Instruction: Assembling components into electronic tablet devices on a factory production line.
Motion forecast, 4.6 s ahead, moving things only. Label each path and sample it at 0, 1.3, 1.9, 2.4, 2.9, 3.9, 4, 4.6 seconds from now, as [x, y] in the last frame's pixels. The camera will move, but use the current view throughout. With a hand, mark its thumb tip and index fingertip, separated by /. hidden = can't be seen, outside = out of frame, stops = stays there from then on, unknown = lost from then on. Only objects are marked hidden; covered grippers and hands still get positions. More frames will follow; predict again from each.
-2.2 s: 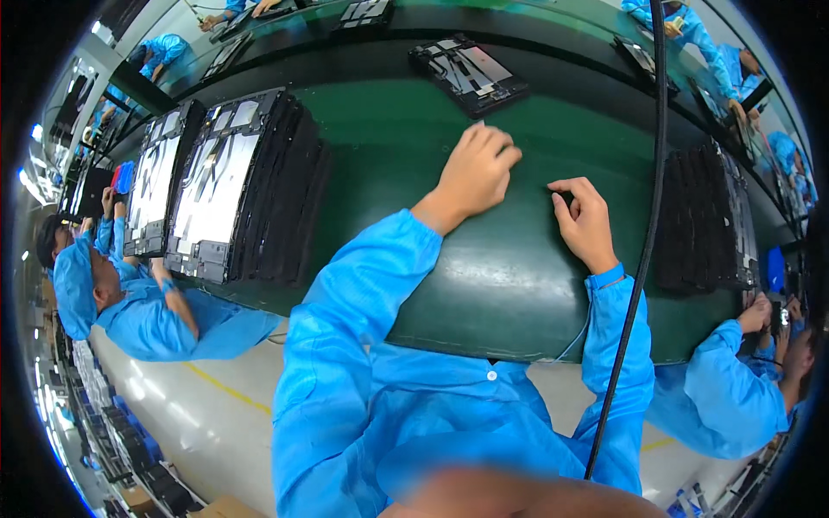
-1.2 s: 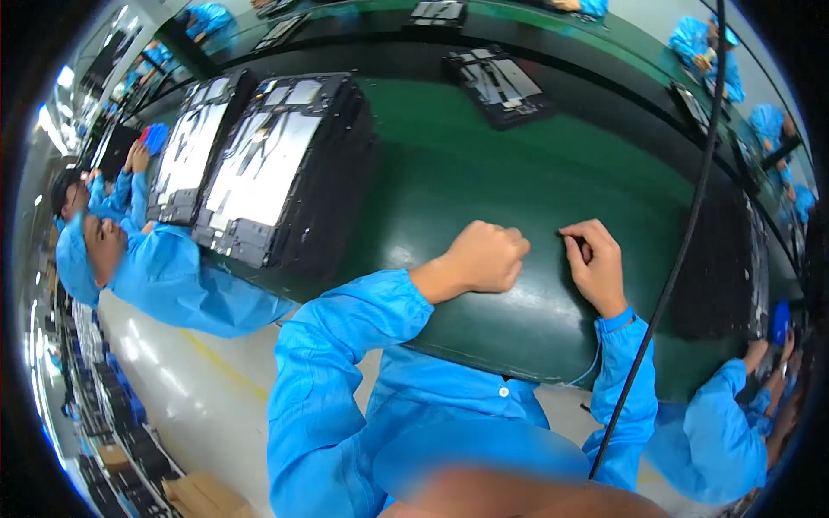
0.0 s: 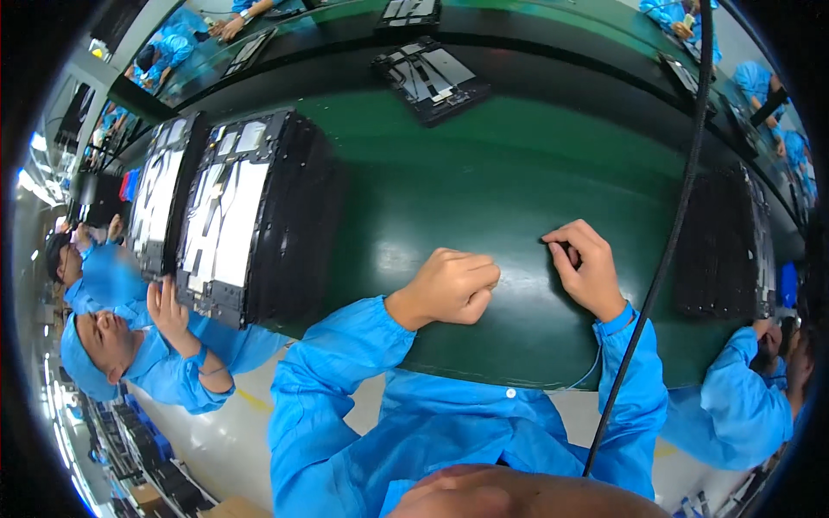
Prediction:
open tablet with black frame and silver interior: [229, 216] [217, 230] [540, 313] [542, 325] [545, 331] stops
left hand: [479, 285]/[479, 287] [212, 354]/[197, 319] [480, 241]/[486, 225] [506, 244]/[512, 242] [507, 265]/[507, 249] [489, 303]/[536, 253] stops
right hand: [554, 247]/[549, 239] [276, 127]/[291, 107] [578, 239]/[563, 224] [570, 253]/[577, 225] [556, 247]/[546, 215] [562, 259]/[568, 252] [562, 258]/[569, 252] [569, 254]/[575, 254]

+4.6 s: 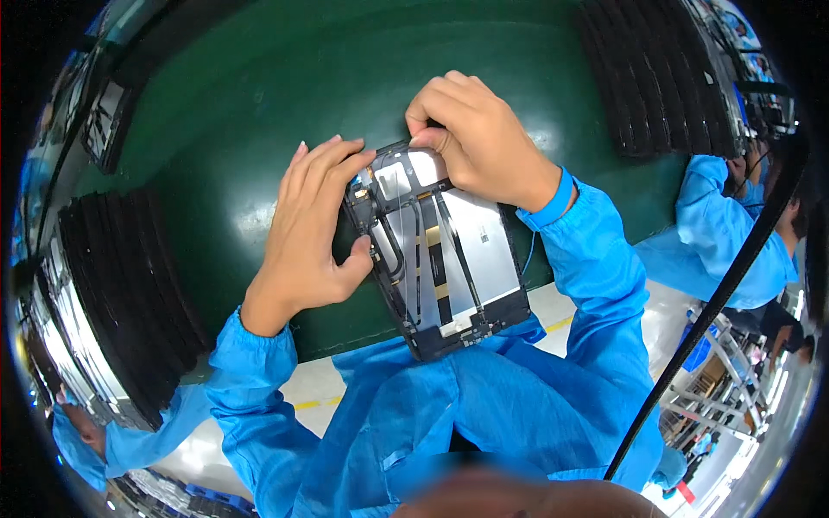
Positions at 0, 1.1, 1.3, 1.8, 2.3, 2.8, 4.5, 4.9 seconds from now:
left hand: [356, 241]/[372, 154] [353, 229]/[371, 157] [353, 229]/[370, 154] [357, 235]/[381, 205] [353, 235]/[380, 213] [367, 256]/[408, 230] [369, 260]/[365, 229] [366, 254]/[368, 227]
right hand: [423, 133]/[430, 130] [454, 195]/[452, 186] [443, 176]/[446, 168] [430, 177]/[432, 168] [431, 186]/[435, 177] [437, 193]/[439, 181] [454, 222]/[468, 210] [448, 214]/[463, 199]

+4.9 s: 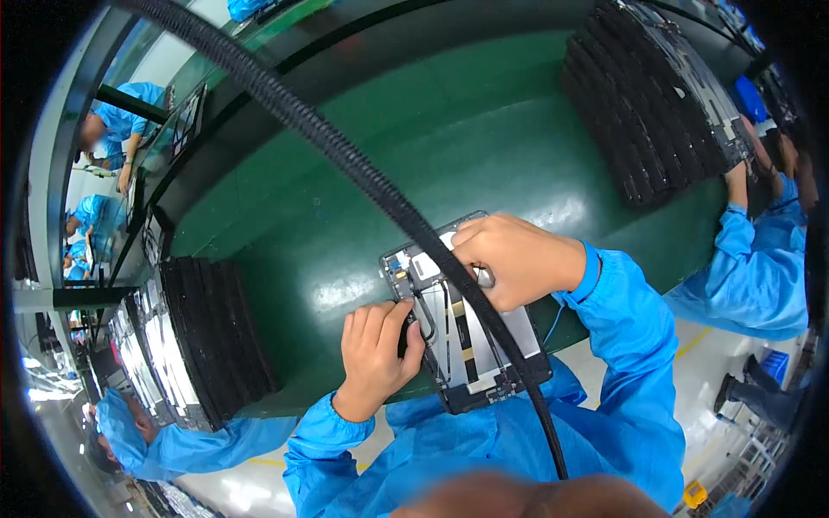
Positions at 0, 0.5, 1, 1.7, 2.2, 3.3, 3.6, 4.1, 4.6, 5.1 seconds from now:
left hand: [409, 327]/[408, 305] [414, 329]/[433, 307] [415, 328]/[432, 301] [429, 318]/[463, 288] [441, 319]/[471, 272] [457, 306]/[475, 271] [465, 304]/[475, 272] [455, 302]/[481, 275] [445, 301]/[480, 267] [448, 298]/[479, 266]
right hand: [470, 293]/[481, 280] [473, 272]/[480, 264] [484, 266]/[486, 258] [488, 258]/[493, 248] [494, 260]/[502, 251] [491, 256]/[495, 251] [484, 254]/[495, 249] [469, 261]/[471, 251] [460, 253]/[457, 243] [453, 252]/[448, 241]

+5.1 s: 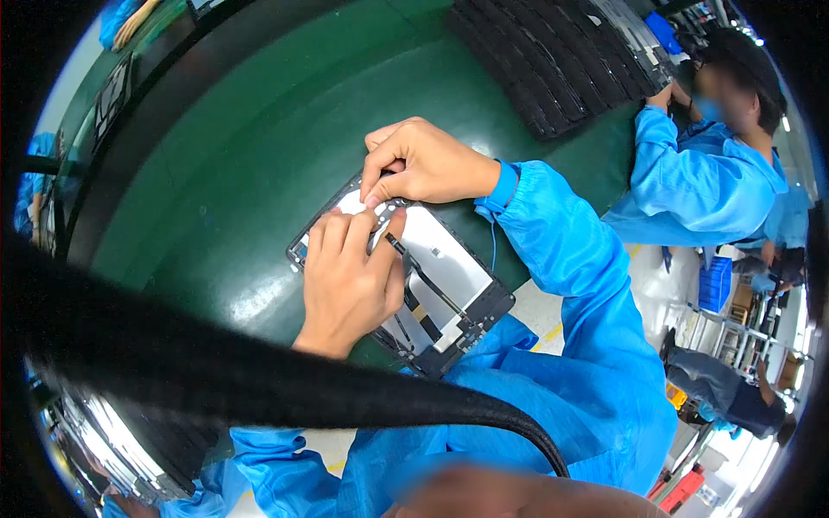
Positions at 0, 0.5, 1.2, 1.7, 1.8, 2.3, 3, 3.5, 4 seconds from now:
left hand: [379, 259]/[404, 214] [374, 264]/[400, 217] [396, 250]/[409, 216] [393, 249]/[402, 214] [393, 249]/[404, 212] [401, 253]/[406, 213] [400, 243]/[409, 207] [376, 244]/[382, 215] [325, 272]/[307, 255]
right hand: [372, 207]/[363, 197] [369, 209]/[363, 198] [372, 202]/[373, 192] [377, 197]/[369, 185] [379, 196]/[369, 183] [382, 193]/[375, 183] [377, 185]/[374, 179] [384, 192]/[366, 173] [386, 191]/[372, 174]

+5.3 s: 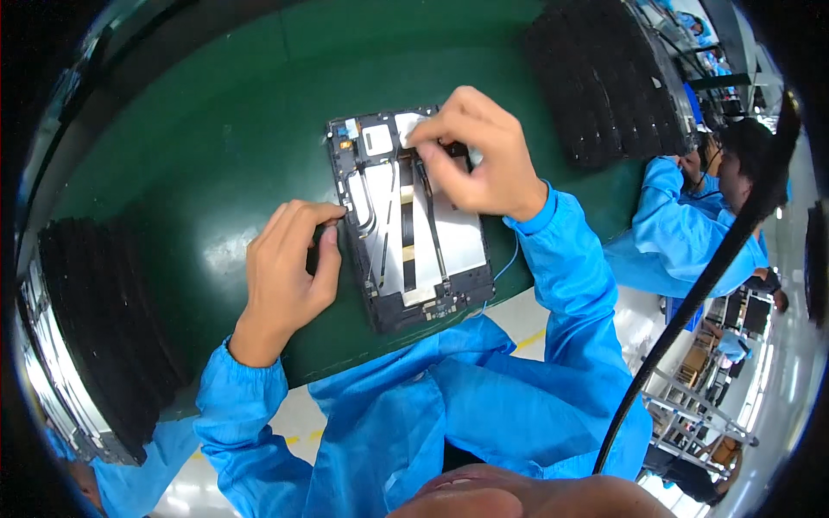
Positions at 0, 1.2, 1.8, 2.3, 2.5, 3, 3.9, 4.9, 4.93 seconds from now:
left hand: [326, 234]/[336, 214] [350, 298]/[362, 275] [342, 271]/[352, 249] [345, 264]/[356, 244] [345, 258]/[355, 237] [352, 257]/[354, 241] [369, 256]/[362, 250] stops
right hand: [429, 152]/[417, 141] [381, 229]/[369, 226] [369, 216]/[339, 204] [370, 210]/[354, 198] [372, 205]/[359, 194] [385, 210]/[364, 204] unknown

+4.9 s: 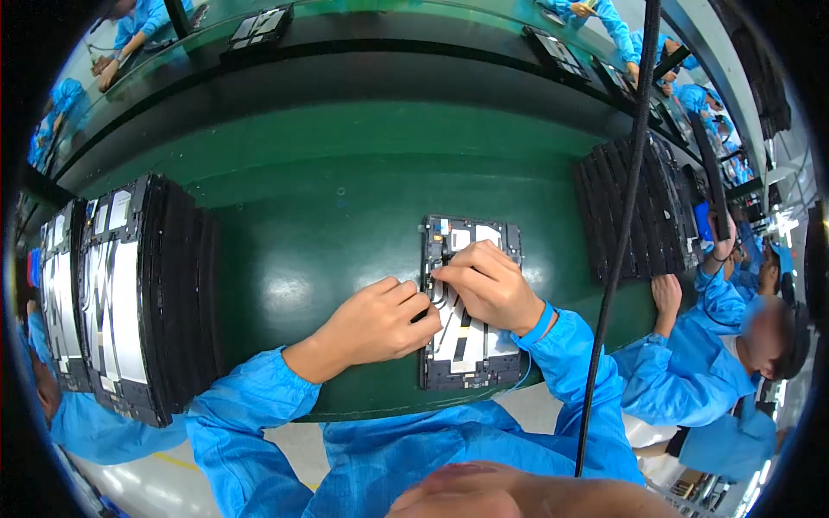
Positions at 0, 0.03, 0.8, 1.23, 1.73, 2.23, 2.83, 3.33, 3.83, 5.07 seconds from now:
left hand: [425, 331]/[424, 322] [425, 332]/[425, 322] [420, 317]/[423, 307] [413, 314]/[423, 299] [410, 300]/[419, 286] [412, 293]/[421, 281] [407, 281]/[418, 265] [412, 282]/[424, 262] [411, 286]/[425, 260] [425, 297]/[433, 258]
right hand: [454, 279]/[440, 273] [454, 280]/[440, 273] [452, 270]/[431, 258] [449, 269]/[429, 257] [436, 261]/[426, 249] [435, 256]/[426, 240] [440, 253]/[415, 223] [438, 245]/[415, 213] [440, 249]/[424, 231] [431, 236]/[435, 230]

